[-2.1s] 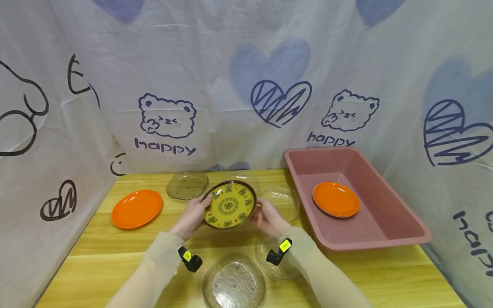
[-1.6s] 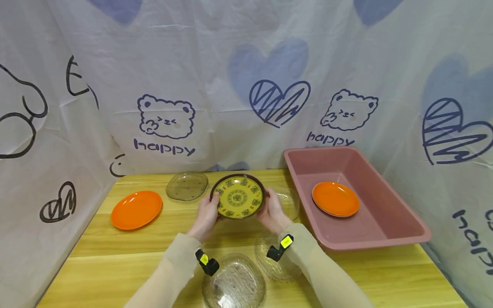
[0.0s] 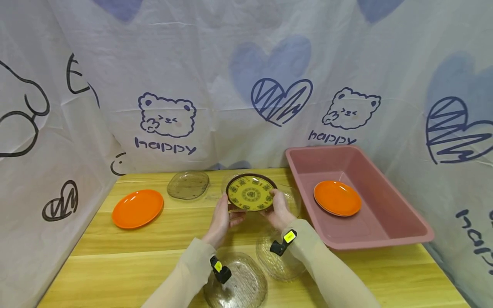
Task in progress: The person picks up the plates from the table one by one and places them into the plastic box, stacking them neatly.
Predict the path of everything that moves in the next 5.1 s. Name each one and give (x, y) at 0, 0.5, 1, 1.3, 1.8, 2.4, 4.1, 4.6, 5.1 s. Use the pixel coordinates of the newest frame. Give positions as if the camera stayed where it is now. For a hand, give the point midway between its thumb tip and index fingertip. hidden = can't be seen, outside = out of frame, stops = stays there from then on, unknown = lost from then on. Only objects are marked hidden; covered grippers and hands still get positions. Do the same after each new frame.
yellow patterned plate with dark rim: (251, 192) (257, 184) (273, 174) (284, 170) (304, 169) (322, 177) (338, 192) stops
left hand: (229, 193) (237, 193) (254, 193) (269, 198) (288, 203) (303, 209) (306, 213) stops
right hand: (264, 188) (271, 181) (286, 172) (297, 168) (316, 167) (331, 174) (346, 183) (342, 186) (348, 191)

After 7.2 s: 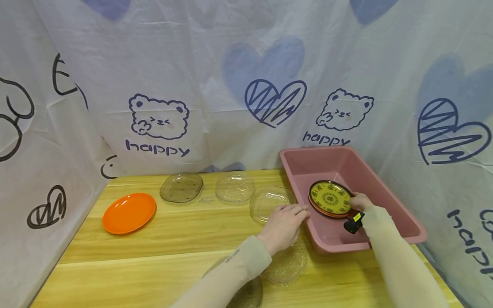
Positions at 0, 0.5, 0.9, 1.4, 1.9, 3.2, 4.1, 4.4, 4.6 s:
left hand: (300, 215) (300, 215) (300, 214) (272, 202) (237, 198) (158, 189) (122, 207) (121, 210) (122, 212)

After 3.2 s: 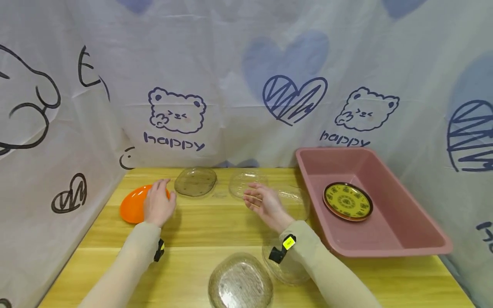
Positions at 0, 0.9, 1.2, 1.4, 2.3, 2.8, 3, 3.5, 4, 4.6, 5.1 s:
orange plate: (139, 204) (148, 203) (147, 204) (148, 205) (154, 212) (159, 210) (160, 210) (168, 201) (197, 192) (232, 195) (249, 201)
left hand: (173, 183) (138, 198) (137, 201) (138, 204) (145, 208) (147, 199) (147, 196) (156, 186) (185, 177) (217, 181) (231, 186)
right hand: (248, 186) (237, 194) (235, 196) (234, 197) (235, 201) (238, 201) (241, 202) (246, 200) (254, 197) (259, 193) (264, 191)

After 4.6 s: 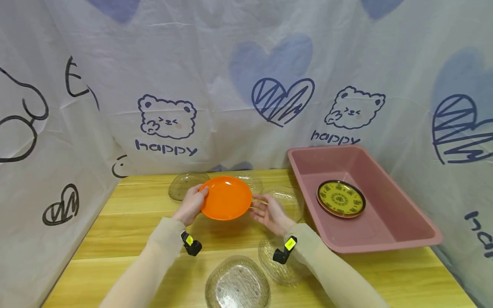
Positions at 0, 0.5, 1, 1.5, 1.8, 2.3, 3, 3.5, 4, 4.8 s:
orange plate: (225, 198) (241, 202) (246, 203) (247, 204) (249, 202) (254, 195) (272, 178) (295, 170) (320, 168) (339, 175)
left hand: (211, 185) (225, 189) (230, 192) (231, 192) (230, 192) (225, 187) (233, 184) (249, 184) (273, 186) (308, 203)
right hand: (253, 194) (257, 192) (256, 197) (257, 199) (259, 198) (264, 192) (283, 176) (305, 170) (328, 168) (345, 174)

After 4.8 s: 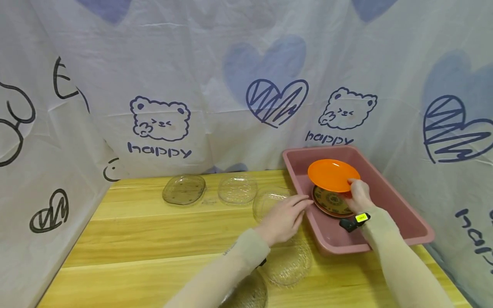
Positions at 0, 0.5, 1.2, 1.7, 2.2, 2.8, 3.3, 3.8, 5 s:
orange plate: (334, 175) (336, 180) (339, 187) (338, 190) (337, 192) (336, 194) stops

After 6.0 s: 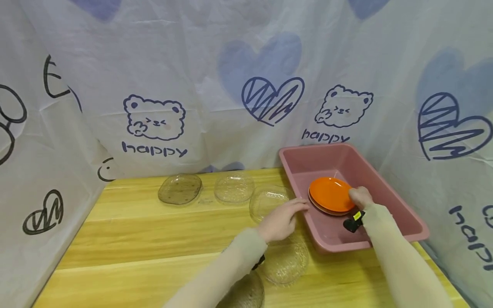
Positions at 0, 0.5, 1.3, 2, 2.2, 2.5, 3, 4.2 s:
clear square plate: (270, 204) (270, 204) (273, 206) (268, 210) (260, 212) (249, 218) (230, 225) (231, 225)
left hand: (297, 208) (258, 192) (249, 206) (243, 212) (237, 214) (225, 216) (209, 218) (215, 214)
right hand: (345, 194) (328, 165) (289, 172) (271, 181) (267, 184) (259, 189) (253, 196) (253, 202)

